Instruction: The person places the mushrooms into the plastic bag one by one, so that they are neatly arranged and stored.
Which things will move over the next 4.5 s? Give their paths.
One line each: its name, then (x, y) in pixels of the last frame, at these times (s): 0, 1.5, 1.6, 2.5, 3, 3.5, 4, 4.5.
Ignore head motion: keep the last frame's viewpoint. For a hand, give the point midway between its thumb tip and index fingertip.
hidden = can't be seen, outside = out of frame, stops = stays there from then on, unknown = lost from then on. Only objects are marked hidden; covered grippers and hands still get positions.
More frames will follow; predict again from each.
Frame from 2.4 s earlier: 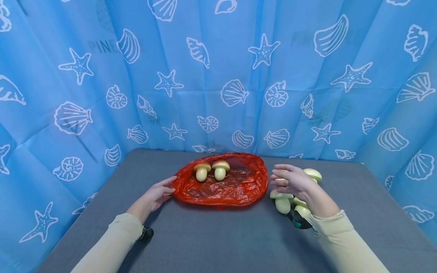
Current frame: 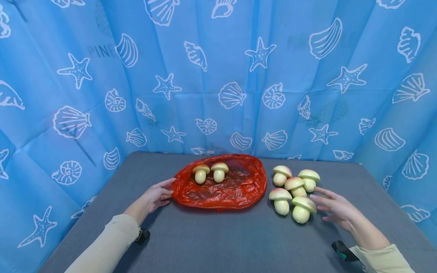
toy mushroom with pale green cap: (302, 209) (302, 211) (302, 211) (304, 204) (301, 200) (294, 194) (290, 191) (284, 187)
right hand: (318, 191) (309, 200) (310, 200) (314, 195) (312, 190) (306, 186) (301, 182) (295, 179)

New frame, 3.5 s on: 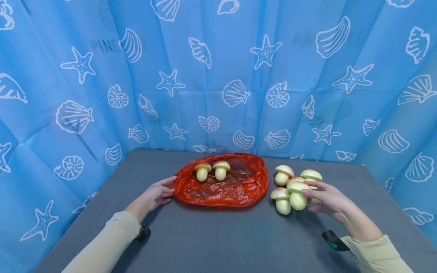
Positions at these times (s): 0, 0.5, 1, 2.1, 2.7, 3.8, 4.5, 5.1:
toy mushroom with pale green cap: (298, 195) (294, 191) (288, 188) (271, 181) (260, 175) (243, 170) stops
right hand: (308, 186) (304, 183) (298, 179) (279, 173) (269, 168) (251, 165) stops

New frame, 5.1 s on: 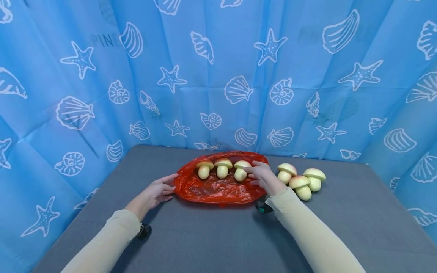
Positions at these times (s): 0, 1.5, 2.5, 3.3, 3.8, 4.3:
right hand: (253, 166) (288, 168) (296, 183) (292, 188) (293, 188) (294, 184)

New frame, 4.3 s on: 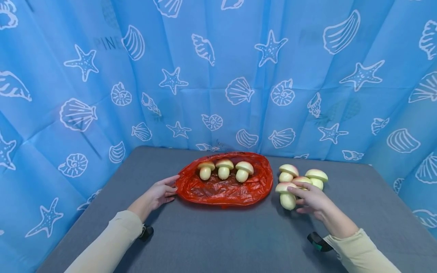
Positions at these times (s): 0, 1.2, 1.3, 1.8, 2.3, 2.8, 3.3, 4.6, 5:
toy mushroom with pink-tinged cap: (287, 196) (265, 183) (263, 183) (252, 182) (244, 182) (238, 181) (232, 181) (208, 184) (201, 186)
right hand: (296, 185) (275, 174) (274, 173) (262, 173) (254, 173) (247, 173) (243, 172) (217, 176) (210, 179)

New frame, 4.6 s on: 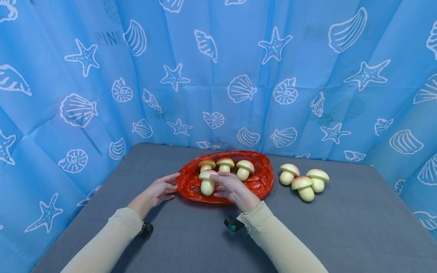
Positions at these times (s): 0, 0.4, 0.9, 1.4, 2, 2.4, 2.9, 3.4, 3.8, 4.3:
toy mushroom with pink-tinged cap: (208, 182) (201, 184) stops
right hand: (218, 174) (210, 178) (207, 182) (210, 183) (223, 180) (237, 177) (254, 175) (270, 174) (277, 175) (285, 175)

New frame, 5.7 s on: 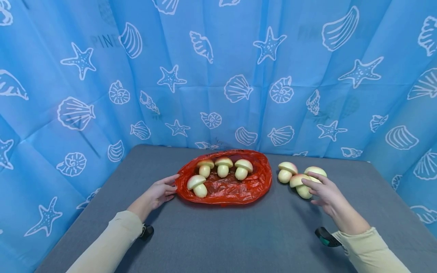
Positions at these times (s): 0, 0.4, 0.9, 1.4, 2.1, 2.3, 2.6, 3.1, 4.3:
toy mushroom with reddish cap: (301, 186) (301, 186) (301, 186) (302, 186) (303, 187) (303, 186) (302, 184) (299, 182) (286, 179)

